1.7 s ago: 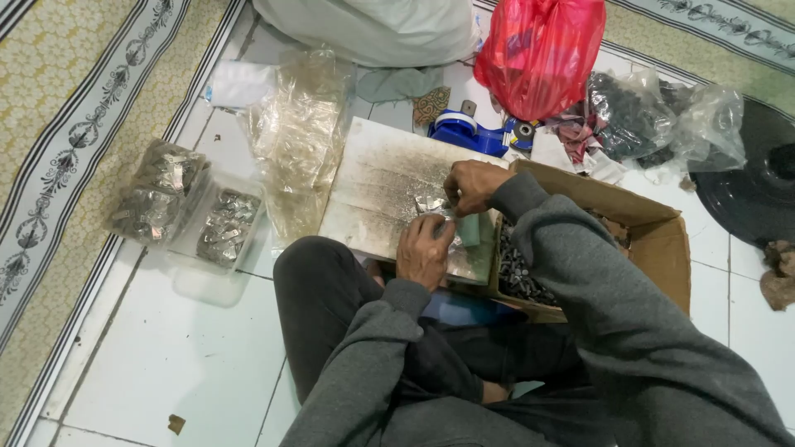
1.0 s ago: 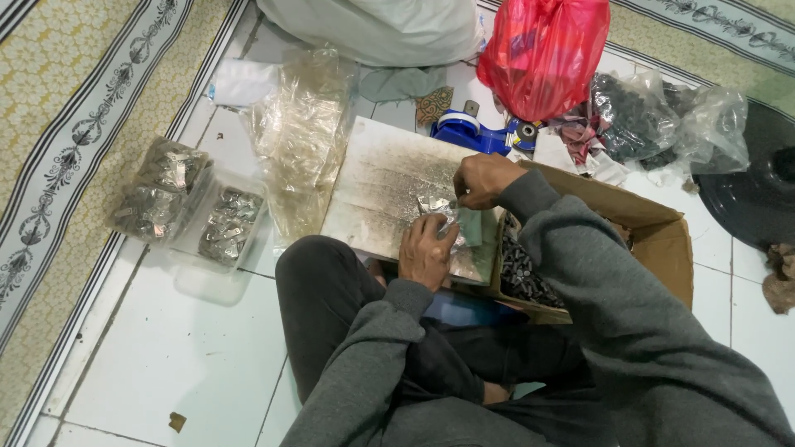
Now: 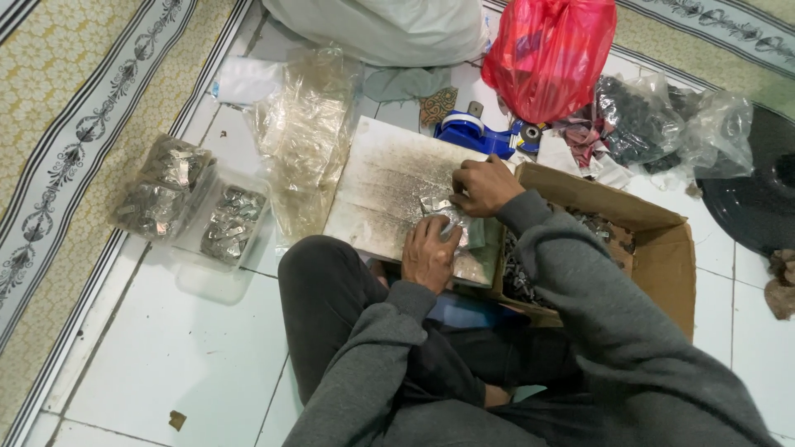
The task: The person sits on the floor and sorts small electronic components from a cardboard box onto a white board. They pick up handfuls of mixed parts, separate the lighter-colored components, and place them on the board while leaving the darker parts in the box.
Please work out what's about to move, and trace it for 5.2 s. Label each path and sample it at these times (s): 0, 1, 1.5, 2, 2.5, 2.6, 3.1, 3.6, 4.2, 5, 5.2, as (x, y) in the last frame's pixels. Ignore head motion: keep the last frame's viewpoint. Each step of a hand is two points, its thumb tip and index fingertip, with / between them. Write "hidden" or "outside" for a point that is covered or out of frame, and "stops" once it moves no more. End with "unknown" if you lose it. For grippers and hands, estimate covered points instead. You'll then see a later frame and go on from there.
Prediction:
small clear bag of metal parts: (453, 223) (452, 217) (452, 214) (456, 213) (453, 207) (454, 205) (458, 207) (325, 188) (235, 203) (232, 198) (228, 194)
left hand: (452, 242)/(458, 233) (458, 259)/(449, 193) (459, 234)/(438, 196) (441, 226)/(444, 221) (446, 219)/(430, 200) (449, 223)/(426, 198) (475, 209)/(461, 194) (313, 200)/(291, 189) (228, 219)/(219, 219) (238, 213)/(229, 212) (236, 210)/(197, 210)
right hand: (454, 198)/(460, 193) (439, 215)/(450, 184) (460, 232)/(473, 202) (469, 232)/(474, 216) (468, 201)/(484, 188) (463, 207)/(481, 184) (480, 196)/(478, 173) (317, 199)/(316, 173) (240, 200)/(244, 182) (245, 217)/(236, 196) (244, 183)/(222, 161)

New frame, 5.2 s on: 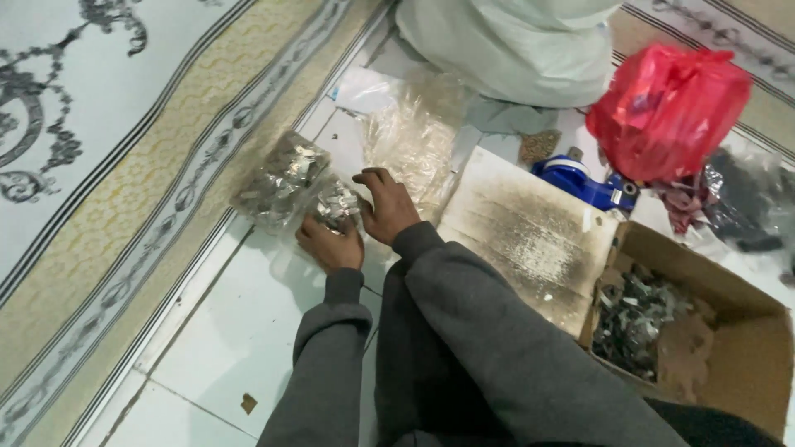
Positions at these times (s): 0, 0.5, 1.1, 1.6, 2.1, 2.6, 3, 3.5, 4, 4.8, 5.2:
handful of flat silver metal tabs: hidden hidden hidden hidden hidden (636, 317) (654, 319) (641, 310) (636, 304) (640, 301) (641, 297)
left hand: (345, 221)/(311, 215) (512, 227)/(490, 198) (596, 316)/(581, 287) (645, 332)/(645, 324) (635, 328)/(633, 319) (630, 320)/(626, 313) (666, 293)/(653, 296) (639, 286)/(659, 289) (636, 289)/(649, 292) (634, 288)/(644, 284) (634, 282)/(654, 280)
right hand: (367, 201)/(354, 176) (527, 275)/(546, 250) (683, 328)/(693, 312) (710, 337)/(709, 333) (636, 322)/(647, 334) (646, 325)/(645, 318) (674, 313)/(673, 310) (688, 323)/(675, 301) (690, 303)/(693, 289) (658, 300)/(659, 298) (644, 305)/(651, 301)

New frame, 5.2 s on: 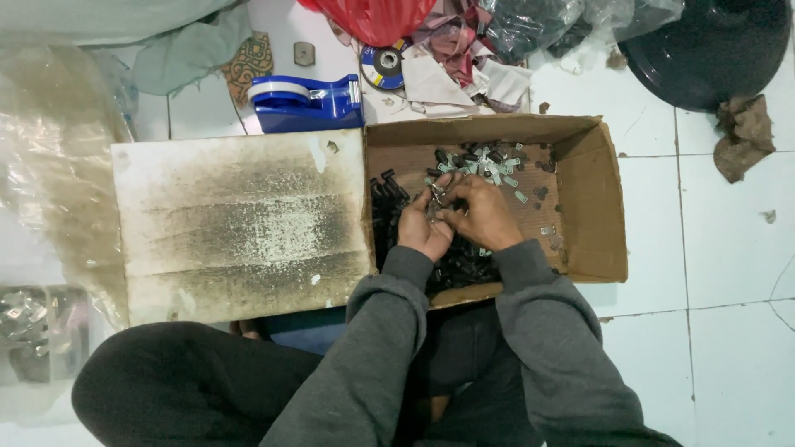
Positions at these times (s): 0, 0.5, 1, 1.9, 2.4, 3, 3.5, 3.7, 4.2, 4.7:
handful of flat silver metal tabs: (437, 201) (432, 204) (445, 215) (439, 211) (441, 208) (444, 202) (441, 207) (442, 209) (445, 229) hidden
left hand: (426, 187)/(446, 172) (425, 196)/(436, 202) (439, 199)/(448, 202) (428, 198)/(438, 192) (430, 195)/(441, 190) (427, 187)/(442, 177) (425, 186)/(441, 175) (425, 188)/(443, 178) (427, 204)/(440, 202) (241, 220)/(246, 197)
right hand: (441, 211)/(448, 202) (459, 190)/(457, 181) (478, 191)/(480, 181) (470, 197)/(480, 173) (463, 199)/(469, 191) (464, 197)/(465, 189) (457, 215)/(454, 190) (462, 211)/(460, 187) (477, 212)/(446, 202) (257, 220)/(254, 196)

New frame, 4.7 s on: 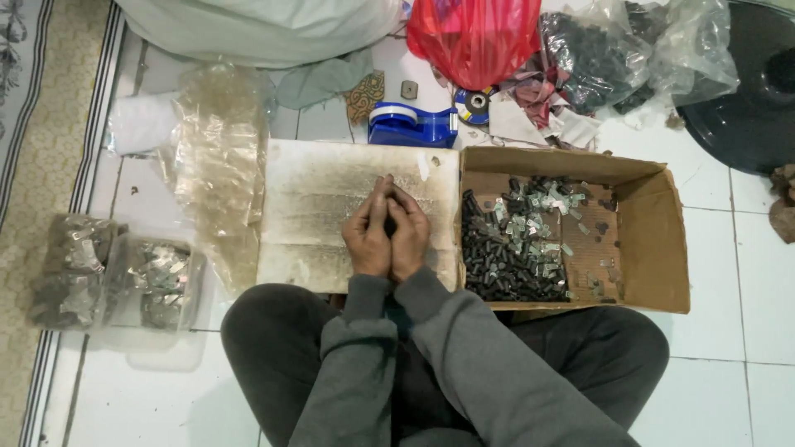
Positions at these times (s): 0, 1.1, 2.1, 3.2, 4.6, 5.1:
left hand: (379, 199)/(382, 183) (393, 201)/(388, 187) (516, 250)/(520, 233) (530, 240)/(530, 224) (516, 230)/(515, 224) (516, 233)/(516, 222)
right hand: (387, 203)/(386, 184) (413, 228)/(414, 198) (517, 227)/(526, 220) (549, 203)/(554, 201) (555, 202)/(556, 207) (523, 204)/(538, 195)

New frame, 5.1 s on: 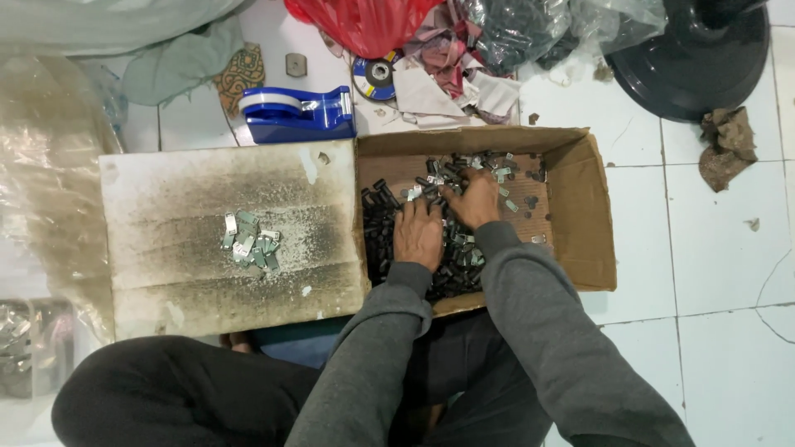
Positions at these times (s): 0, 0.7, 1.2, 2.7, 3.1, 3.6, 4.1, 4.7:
handful of flat silver metal tabs: hidden (435, 212) (432, 220) (416, 211) (417, 211) (424, 217) (432, 213) (338, 233)
left hand: (435, 227)/(434, 214) (437, 206)/(439, 197) (417, 193)/(440, 197) (399, 187)/(413, 215) (398, 186)/(411, 214) (405, 189)/(426, 205) (411, 192)/(440, 191) (282, 202)/(311, 223)
right hand: (445, 188)/(462, 175) (468, 183)/(477, 180) (455, 202)/(448, 197) (449, 208)/(437, 182) (446, 211)/(445, 191) (481, 192)/(464, 183) (472, 175)/(471, 181) (356, 200)/(346, 211)

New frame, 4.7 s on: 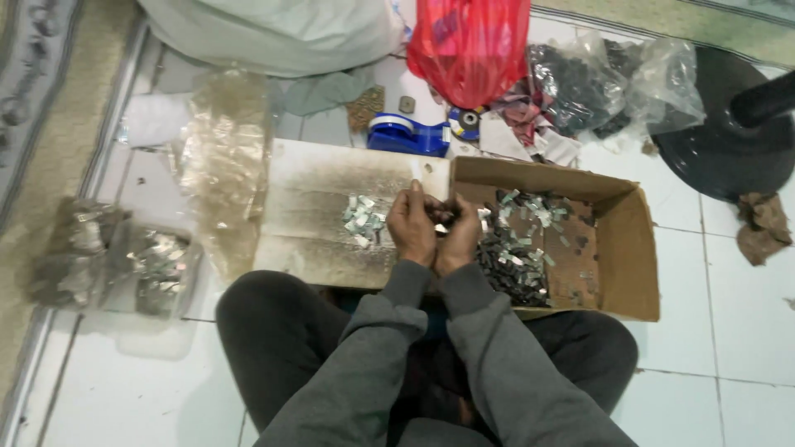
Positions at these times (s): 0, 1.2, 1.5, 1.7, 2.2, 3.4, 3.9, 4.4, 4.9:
left hand: (412, 183)/(427, 204) (351, 185)/(351, 180) (369, 181)/(362, 171) (442, 197)/(436, 184) (502, 252)/(506, 243) (515, 236)/(500, 238) (498, 245)/(496, 246) (501, 248)/(497, 248) (512, 248)/(509, 249)
right hand: (456, 198)/(446, 206) (347, 228)/(356, 192) (359, 211)/(363, 182) (436, 199)/(435, 187) (518, 256)/(517, 247) (510, 249)/(516, 240) (533, 225)/(533, 227) (523, 241)/(528, 234) (550, 222)/(551, 217)

